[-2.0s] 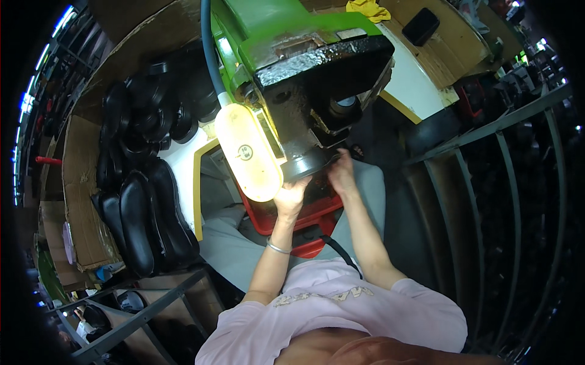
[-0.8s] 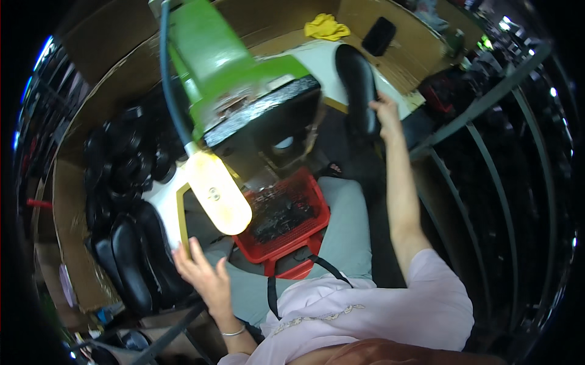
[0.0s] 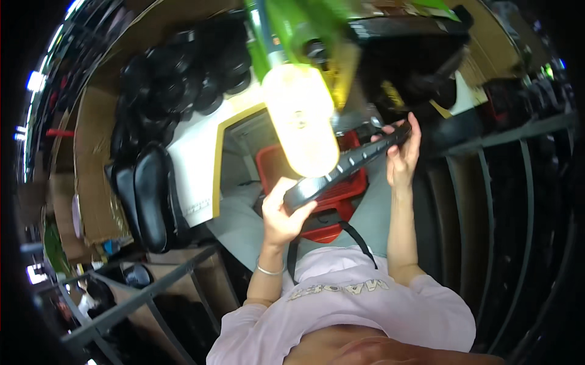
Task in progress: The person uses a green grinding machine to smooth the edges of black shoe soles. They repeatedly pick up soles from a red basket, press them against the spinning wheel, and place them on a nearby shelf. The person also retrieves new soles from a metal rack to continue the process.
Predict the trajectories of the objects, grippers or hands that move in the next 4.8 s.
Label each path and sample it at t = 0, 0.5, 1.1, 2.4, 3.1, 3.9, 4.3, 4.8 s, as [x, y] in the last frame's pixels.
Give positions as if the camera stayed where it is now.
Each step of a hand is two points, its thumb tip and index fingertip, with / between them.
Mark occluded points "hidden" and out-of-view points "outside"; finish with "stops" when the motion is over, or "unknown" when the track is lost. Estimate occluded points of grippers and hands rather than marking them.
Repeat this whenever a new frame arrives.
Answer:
black shoe sole: [348, 164] [349, 144] [297, 158] [350, 140] [358, 139] [347, 144] [342, 148] [349, 146]
left hand: [315, 206]/[303, 187] [308, 179]/[285, 157] [274, 176]/[262, 160] [362, 148]/[332, 127] [303, 162]/[292, 153] [334, 159]/[316, 138] [348, 156]/[329, 142] [298, 171]/[278, 160]
right hand: [391, 148]/[409, 116] [379, 140]/[416, 105] [330, 153]/[359, 126] [360, 153]/[355, 138] [402, 136]/[422, 114] [342, 148]/[357, 123] [368, 142]/[373, 133] [382, 141]/[415, 105]

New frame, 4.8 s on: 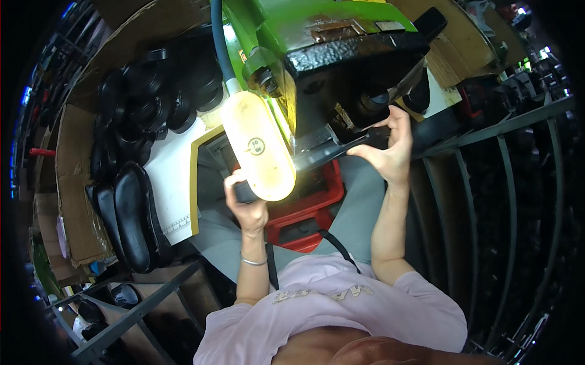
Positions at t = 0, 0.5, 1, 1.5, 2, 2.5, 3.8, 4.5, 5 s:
black shoe sole: [315, 158] [357, 132] [374, 50] hidden hidden hidden hidden hidden hidden
black shoe sole: [134, 217] [134, 217] [134, 217] [134, 217] [135, 216] [232, 228] [264, 173] [311, 150] [317, 155]
left hand: [268, 187]/[248, 178] [328, 203]/[319, 182] [176, 246]/[148, 238] [170, 261]/[153, 250] [144, 265]/[142, 261] [177, 270]/[180, 270] [228, 205]/[208, 191] [306, 164]/[295, 153] [328, 158]/[319, 147]
right hand: [348, 149]/[380, 109] [363, 142]/[367, 119] [384, 67]/[390, 57] [406, 80]/[407, 79] [367, 120]/[374, 108] [292, 193]/[282, 136] [317, 155]/[342, 121] [315, 153]/[318, 138] [321, 164]/[308, 151]

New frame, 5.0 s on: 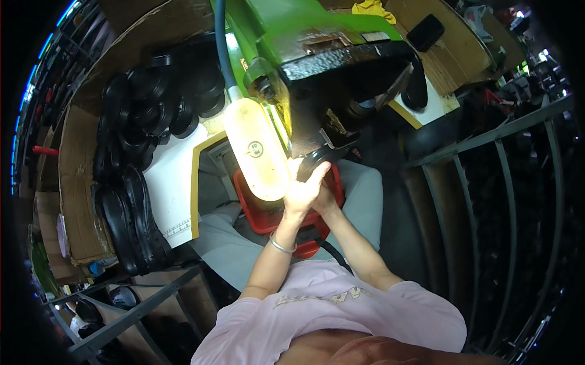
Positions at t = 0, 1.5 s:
black shoe sole: [315, 162] [331, 155]
left hand: [325, 164]/[316, 154] [292, 176]/[279, 165]
right hand: [319, 171]/[307, 158] [372, 150]/[391, 132]

